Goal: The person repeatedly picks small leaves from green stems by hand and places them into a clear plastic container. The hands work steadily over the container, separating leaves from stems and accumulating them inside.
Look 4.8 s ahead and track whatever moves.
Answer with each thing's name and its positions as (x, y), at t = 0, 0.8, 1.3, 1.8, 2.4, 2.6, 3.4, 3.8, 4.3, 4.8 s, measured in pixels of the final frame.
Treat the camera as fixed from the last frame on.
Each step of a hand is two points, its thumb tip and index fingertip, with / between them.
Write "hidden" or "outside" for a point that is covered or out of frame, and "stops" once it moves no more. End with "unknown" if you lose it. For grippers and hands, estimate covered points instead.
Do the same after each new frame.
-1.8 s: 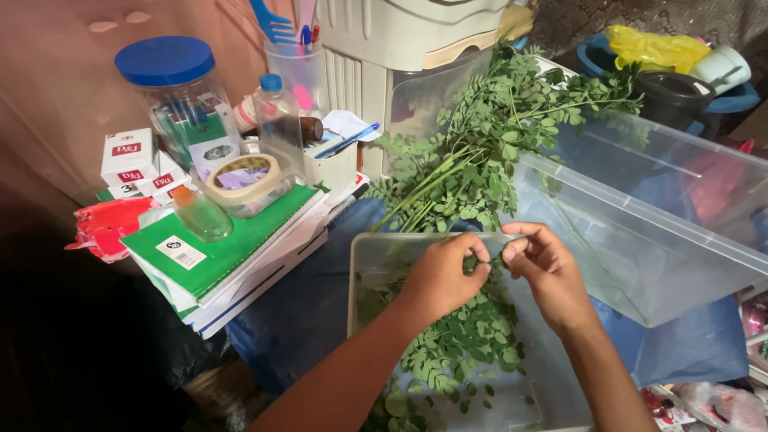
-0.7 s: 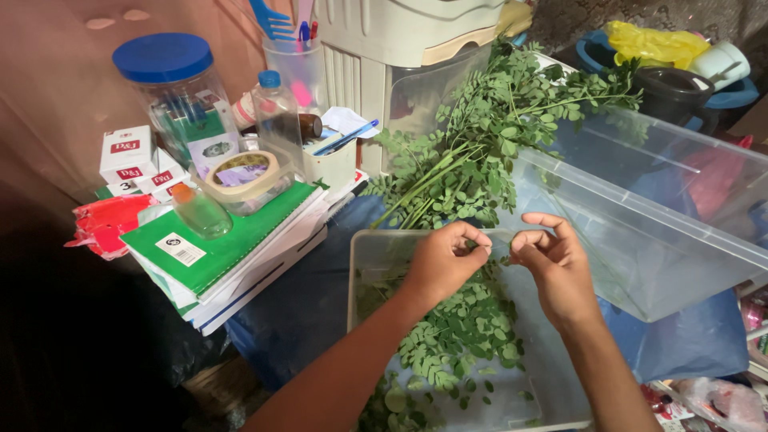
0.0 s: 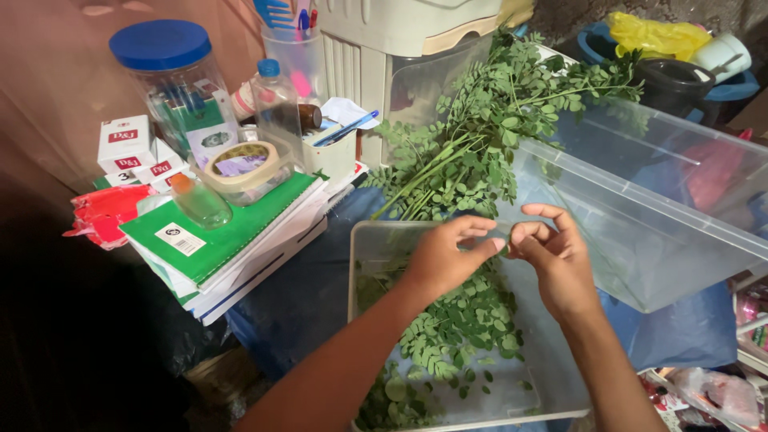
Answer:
small clear plastic container: (462, 324) (462, 324) (462, 324) (462, 324) (462, 324) (462, 324) (462, 324) (462, 324) (485, 323) (488, 327)
thin, nearly bare green stem: (506, 247) (499, 248) (497, 244) (502, 247) (540, 225) (575, 188) hidden hidden hidden hidden
left hand: (496, 245)/(490, 227) (491, 246)/(491, 242) (487, 241)/(490, 236) (493, 243)/(496, 236) (540, 224)/(538, 209) (580, 175)/(582, 164) (599, 158)/(589, 106) (514, 242)/(521, 224) (468, 248)/(475, 234) (425, 278)/(427, 275)
right hand: (518, 237)/(526, 210) (507, 246)/(510, 212) (517, 250)/(513, 215) (512, 250)/(520, 212) (529, 237)/(529, 213) (573, 205)/(569, 191) (608, 173)/(617, 173) (580, 185)/(572, 183) (541, 257)/(519, 233) (530, 252)/(519, 243)

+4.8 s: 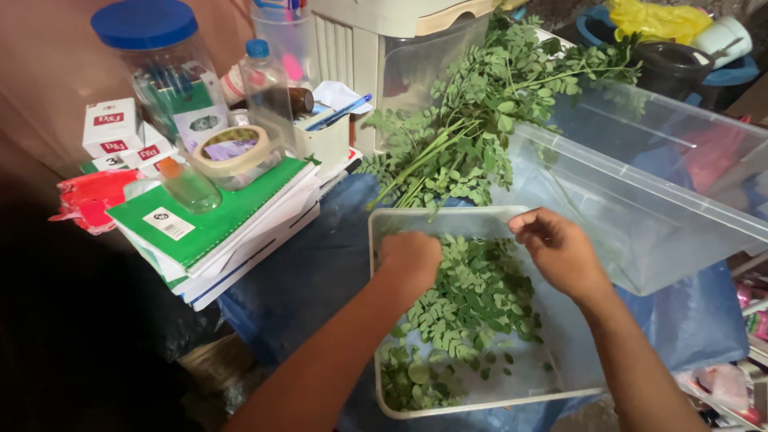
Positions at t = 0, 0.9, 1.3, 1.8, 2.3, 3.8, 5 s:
leafy green sprig: (442, 266) (521, 220) (506, 190) (517, 186) (494, 204) (442, 170) (466, 158)
left hand: (420, 264)/(422, 262) (485, 216)/(483, 213) (491, 197)/(492, 190) (497, 192)/(498, 181) (483, 203)/(481, 193) (433, 198)/(425, 189) (453, 160)/(447, 145)
right hand: (524, 235)/(513, 227) (551, 213)/(539, 204) (532, 221)/(516, 209) (513, 213)/(518, 189) (491, 222)/(509, 195) (490, 221)/(479, 197) (488, 125)/(470, 143)

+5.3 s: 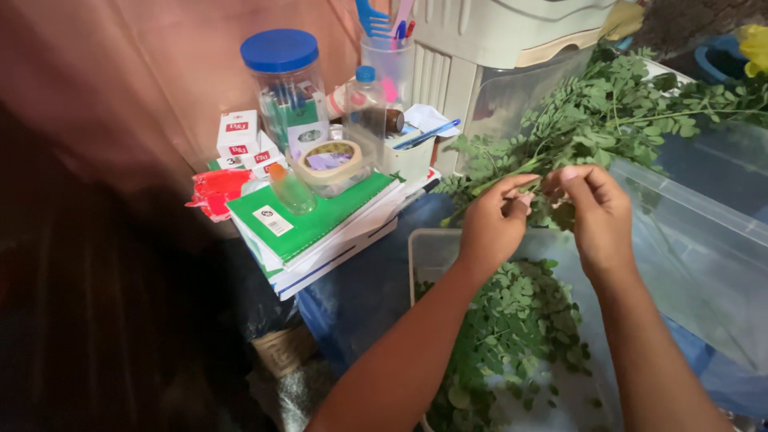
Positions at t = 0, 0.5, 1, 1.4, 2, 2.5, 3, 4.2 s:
leafy green sprig: (546, 192) (562, 180) (560, 178) (564, 175) (554, 173) (557, 175) (555, 177) (547, 170)
left hand: (526, 199)/(533, 176) (551, 224)/(541, 162) (549, 202)/(549, 184) (550, 199)/(537, 177) (539, 194)/(529, 167) (532, 193)/(525, 161) (536, 196)/(529, 160) (537, 196)/(522, 161)
right hand: (568, 174)/(558, 178) (583, 176)/(585, 160) (568, 179)/(564, 157) (577, 181)/(609, 151) (557, 192)/(584, 146) (549, 200)/(573, 151) (547, 198)/(575, 155) (553, 195)/(574, 160)

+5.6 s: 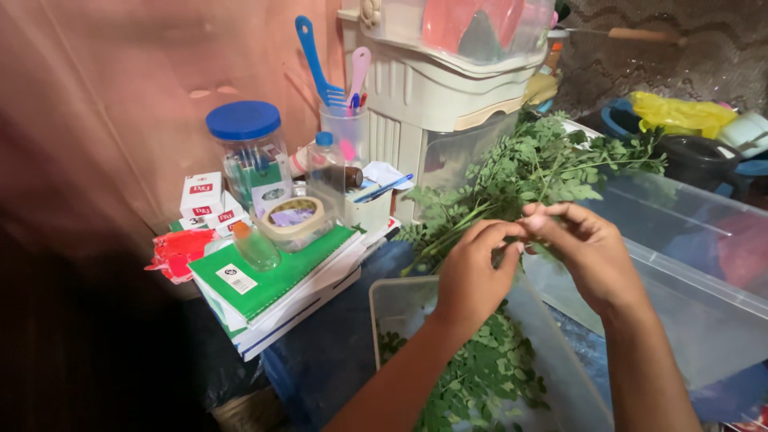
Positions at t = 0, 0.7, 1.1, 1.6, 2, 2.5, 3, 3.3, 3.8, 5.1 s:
leafy green sprig: (530, 222) (526, 214) (514, 219) (502, 230) (537, 216) (558, 211) (534, 210) (519, 221) (524, 228) (525, 240)
left hand: (518, 249)/(519, 231) (514, 223)/(516, 219) (510, 215)/(517, 214) (496, 221)/(499, 219) (530, 235)/(528, 232) (538, 228)/(534, 222) (521, 208)/(517, 210) (505, 203)/(501, 205) (513, 221)/(505, 219) (515, 244)/(510, 242)
right hand: (539, 220)/(530, 213) (523, 228)/(538, 189) (524, 230)/(522, 217) (520, 252)/(514, 230) (559, 201)/(553, 183) (555, 217)/(558, 191) (534, 224)/(560, 192) (530, 229)/(553, 202) (539, 236)/(556, 212) (549, 259)/(552, 235)

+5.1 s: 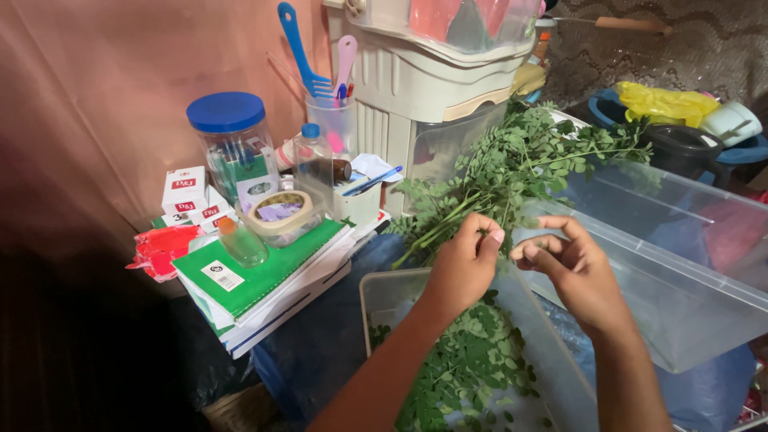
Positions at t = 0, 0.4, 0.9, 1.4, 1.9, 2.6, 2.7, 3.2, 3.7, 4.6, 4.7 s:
leafy green sprig: (508, 230) (514, 231) (522, 222) (515, 233) (494, 241) (599, 168) (619, 165) (623, 187) (547, 212) (522, 233) (526, 235)
left hand: (498, 235)/(493, 233) (507, 241)/(503, 237) (510, 227)/(505, 223) (513, 219)/(513, 219) (491, 196)/(489, 203) (583, 142)/(578, 147) (604, 158)/(600, 164) (615, 181)/(611, 185) (535, 202)/(541, 206) (511, 241)/(511, 230) (517, 243)/(516, 235)
right hand: (531, 248)/(533, 225) (543, 222)/(537, 200) (540, 229)/(553, 201) (514, 246)/(528, 210) (522, 262)/(526, 227) (626, 212)/(634, 199) (650, 206)/(648, 191) (643, 200)/(648, 182) (558, 234)/(562, 208) (535, 241)/(539, 207) (536, 237)/(545, 205)

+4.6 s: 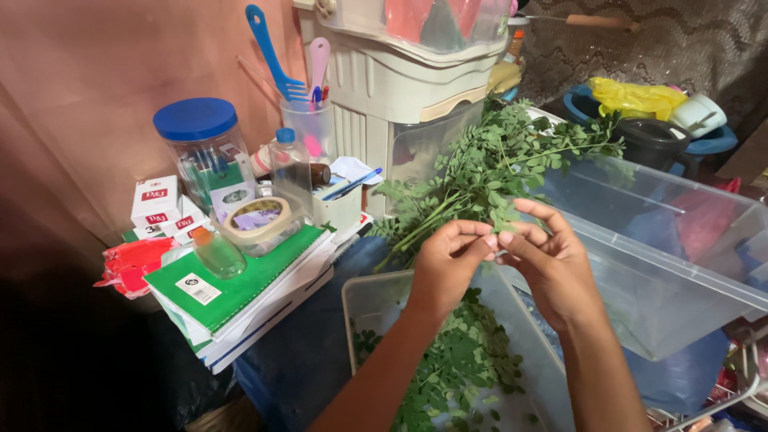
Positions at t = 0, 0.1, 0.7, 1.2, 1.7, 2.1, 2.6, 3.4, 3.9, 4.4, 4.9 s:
leafy green sprig: (499, 232) (503, 234) (504, 240) (503, 228) (589, 209) hidden hidden hidden hidden hidden hidden
small leafy green sprig: hidden hidden hidden hidden hidden hidden (466, 322) (489, 286) (483, 276) (493, 287) (479, 294)
left hand: (489, 240)/(489, 229) (494, 242)/(494, 234) (491, 247)/(494, 246) (499, 221)/(499, 216) (587, 194)/(590, 195) (585, 203)/(586, 198) (460, 336)/(457, 315) (478, 288)/(475, 280) (472, 269)/(473, 265) (484, 285)/(486, 276) (478, 279)/(482, 272)
right hand: (512, 239)/(516, 206) (513, 235)/(521, 203) (517, 238)/(522, 215) (522, 243)/(521, 228) (602, 224)/(607, 208) (608, 223)/(607, 208) (512, 268)/(501, 252) (503, 295)/(498, 270) (499, 298)/(492, 275) (498, 300)/(493, 269) (495, 303)/(488, 271)

